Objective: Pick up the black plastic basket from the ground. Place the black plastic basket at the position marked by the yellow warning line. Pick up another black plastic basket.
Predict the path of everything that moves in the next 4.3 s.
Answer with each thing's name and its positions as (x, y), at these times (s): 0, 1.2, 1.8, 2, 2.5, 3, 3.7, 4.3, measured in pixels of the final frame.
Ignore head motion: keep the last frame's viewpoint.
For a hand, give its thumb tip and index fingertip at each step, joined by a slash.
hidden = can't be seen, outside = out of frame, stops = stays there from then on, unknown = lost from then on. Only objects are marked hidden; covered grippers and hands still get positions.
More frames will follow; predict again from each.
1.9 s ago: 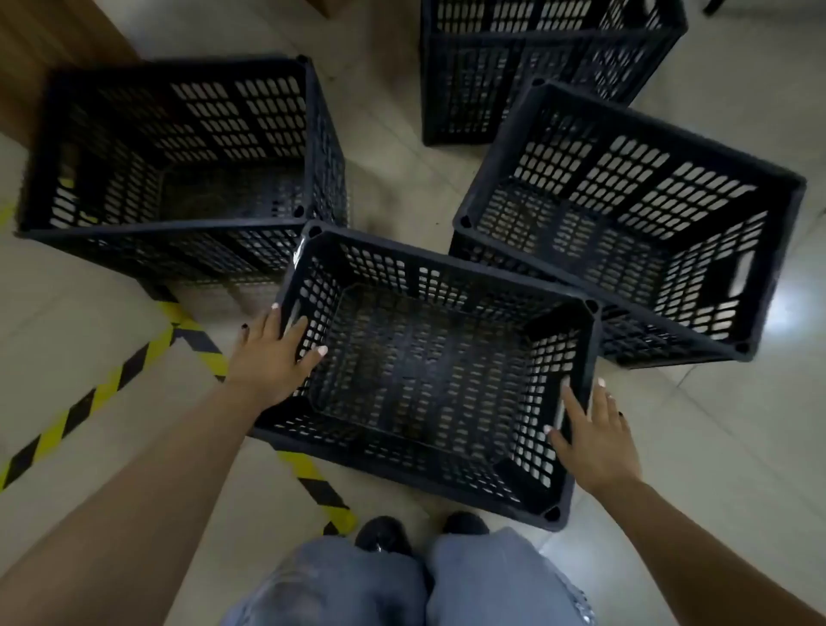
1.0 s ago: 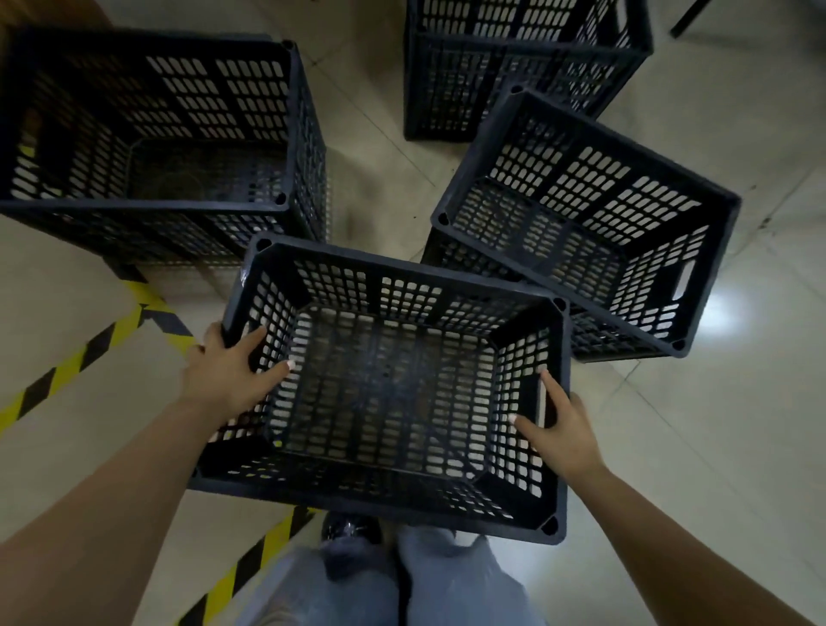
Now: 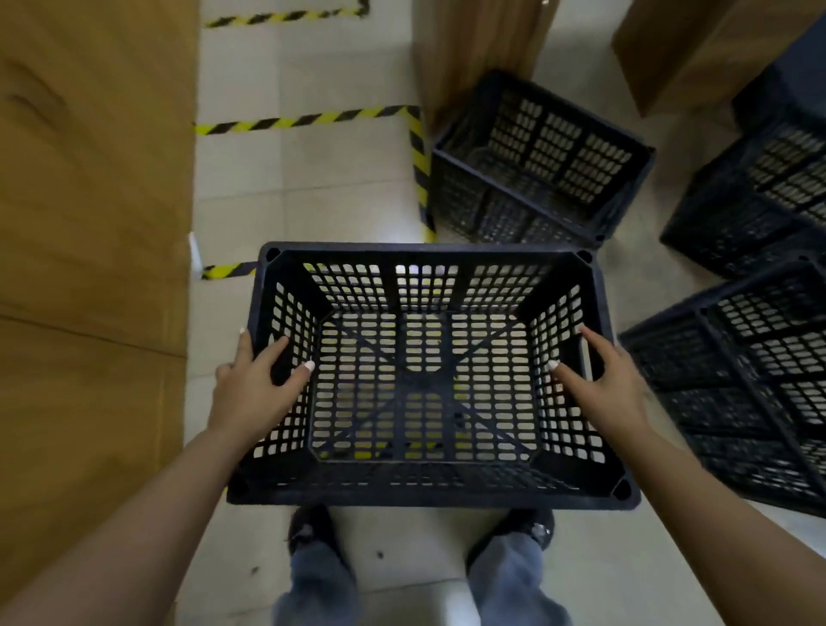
black plastic basket: (429, 377) (317, 344) (362, 354) stops
left hand: (310, 364)/(285, 336) (241, 334)/(228, 320) (266, 336)/(248, 310) (266, 338)/(253, 292) (675, 287)/(600, 176) outside outside outside/(812, 284)
right hand: (551, 363)/(580, 326) (395, 332)/(415, 307) (380, 345)/(402, 304) (395, 358)/(422, 308) (773, 424)/outside outside outside outside

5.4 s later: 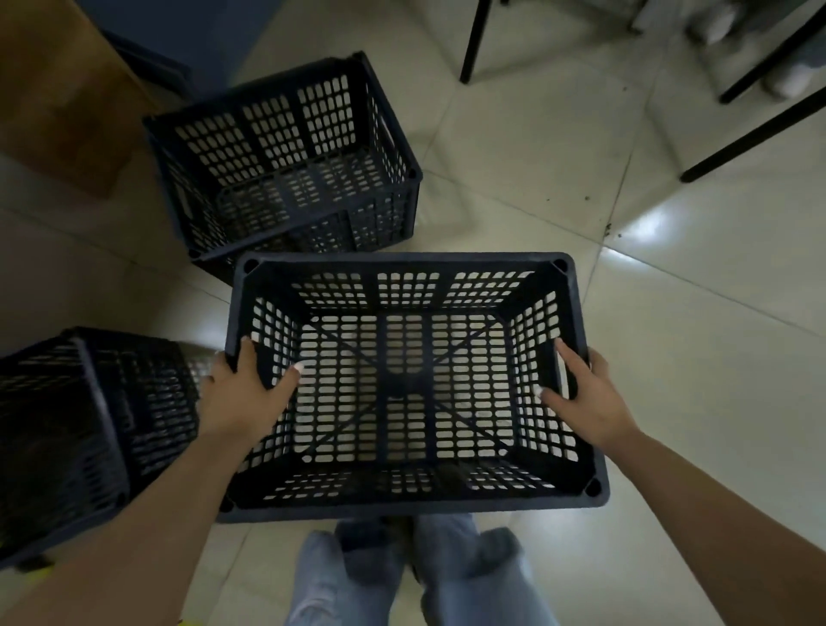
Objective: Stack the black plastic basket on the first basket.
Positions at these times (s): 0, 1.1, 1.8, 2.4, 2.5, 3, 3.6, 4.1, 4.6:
black plastic basket: (410, 387) outside outside outside outside outside outside outside outside
right hand: (540, 388)/(561, 338) outside unknown

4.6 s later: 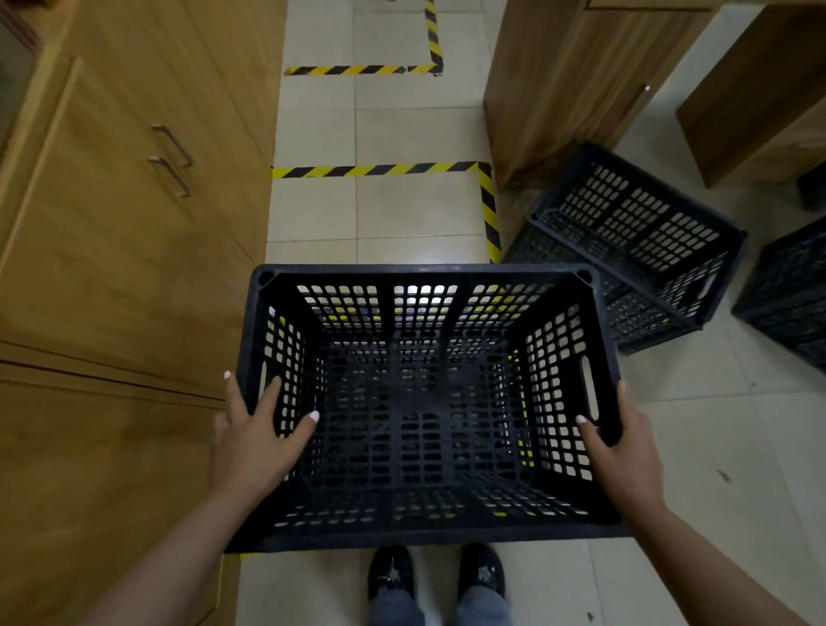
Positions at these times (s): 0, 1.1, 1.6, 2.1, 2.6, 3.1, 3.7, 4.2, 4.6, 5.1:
black plastic basket: (426, 407) (419, 405) (413, 374) (417, 350) (424, 346) (422, 347) (416, 354) (381, 356) (374, 357) (386, 364)
left hand: (315, 412)/(277, 376) (339, 481)/(272, 428) (365, 538)/(285, 467) (371, 558)/(294, 495) (371, 555)/(298, 492) (369, 543)/(299, 480) (374, 539)/(307, 478) (427, 528)/(365, 470) (444, 538)/(365, 487) (444, 535)/(367, 488)
right hand: (580, 421)/(620, 383) (563, 499)/(600, 437) (563, 534)/(576, 475) (588, 549)/(581, 491) (574, 560)/(582, 497) (569, 552)/(578, 476) (582, 557)/(598, 473) (611, 586)/(604, 483) (596, 536)/(579, 466) (591, 530)/(578, 463)

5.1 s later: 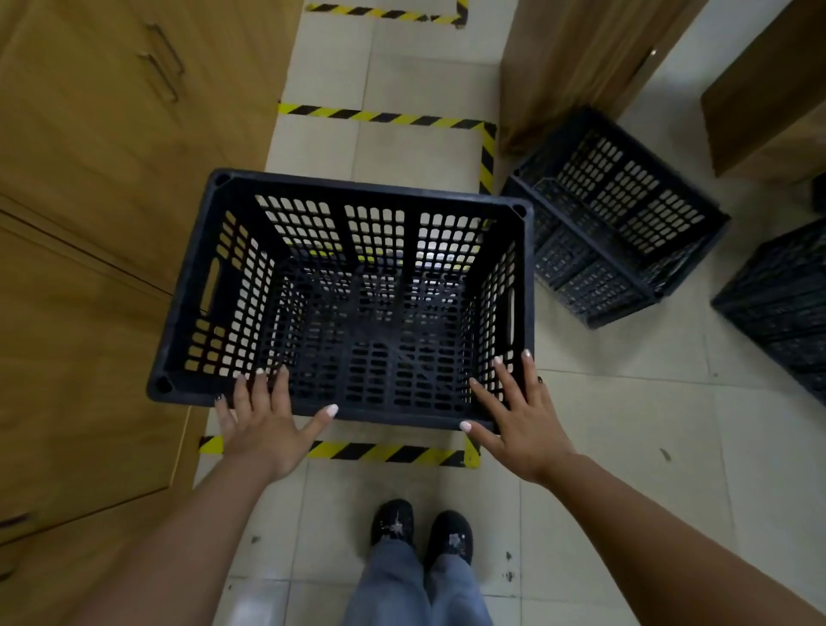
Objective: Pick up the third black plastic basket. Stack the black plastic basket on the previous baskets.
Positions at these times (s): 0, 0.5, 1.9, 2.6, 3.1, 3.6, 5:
black plastic basket: (359, 305) (415, 330) stops
black plastic basket: (616, 217) (616, 217) (616, 217) (615, 209) (627, 211) (645, 202) outside
left hand: (334, 404)/(281, 364) (441, 319)/(386, 261) (660, 112)/(634, 78) (569, 172)/(556, 146) (571, 178)/(562, 151) (588, 168)/(578, 146) outside
right hand: (466, 421)/(475, 372) (561, 344)/(571, 291) outside/(800, 164) (673, 261)/(695, 246) (711, 253)/(727, 223) (733, 219)/(751, 213) outside

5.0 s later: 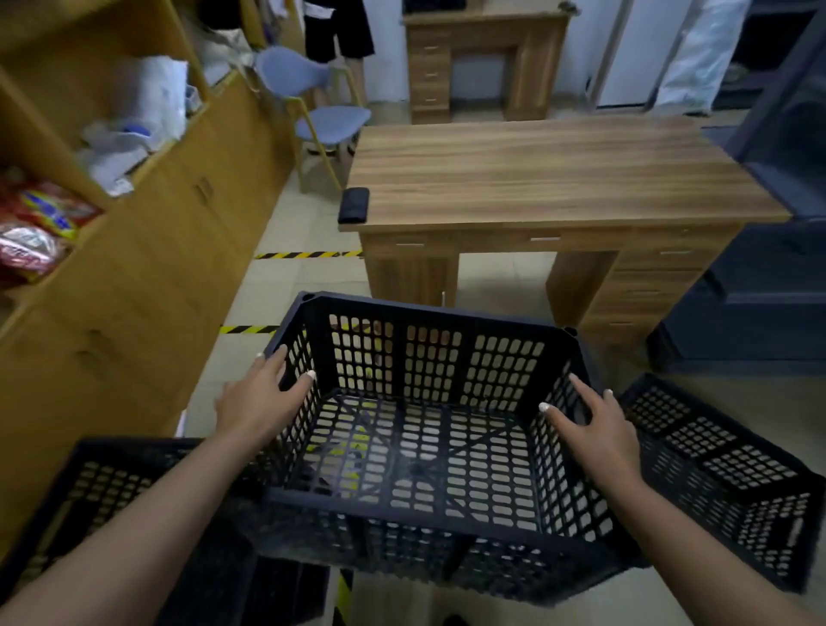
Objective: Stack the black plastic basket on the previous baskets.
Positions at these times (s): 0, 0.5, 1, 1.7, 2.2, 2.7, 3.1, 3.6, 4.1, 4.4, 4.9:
black plastic basket: (426, 445) (211, 532) outside outside outside outside outside outside outside outside outside
left hand: (314, 371)/(284, 347) (62, 484)/(44, 447) outside outside outside outside outside outside outside outside outside
right hand: (542, 403)/(572, 375) (348, 452)/(385, 410) (168, 541)/(213, 498) (164, 597)/(187, 535) (168, 592)/(184, 535) (104, 553)/(126, 505) (121, 521)/(142, 483) (119, 529)/(157, 478) (115, 585)/(159, 517) (117, 580)/(161, 518) (50, 618)/(127, 557)

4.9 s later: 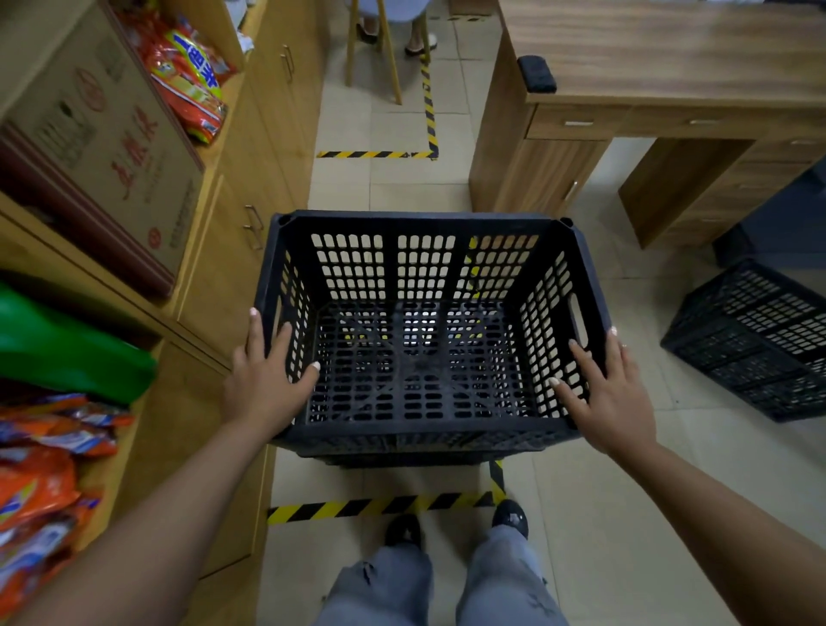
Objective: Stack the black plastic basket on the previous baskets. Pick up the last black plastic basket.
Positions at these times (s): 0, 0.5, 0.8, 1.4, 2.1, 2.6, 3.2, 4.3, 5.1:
black plastic basket: (426, 336) (430, 342) (438, 344) (438, 330) (422, 342) (418, 352) (452, 382) hidden hidden
left hand: (318, 362)/(287, 319) (320, 368)/(285, 326) (327, 379)/(286, 338) (325, 376)/(285, 342) (324, 383)/(290, 348) (322, 383)/(286, 336) (584, 317)/(561, 246) outside outside
right hand: (555, 377)/(576, 340) (558, 379)/(577, 343) (557, 382)/(579, 344) (557, 381)/(571, 349) (556, 389)/(572, 359) (552, 388)/(578, 348) (740, 391)/(780, 333) outside outside

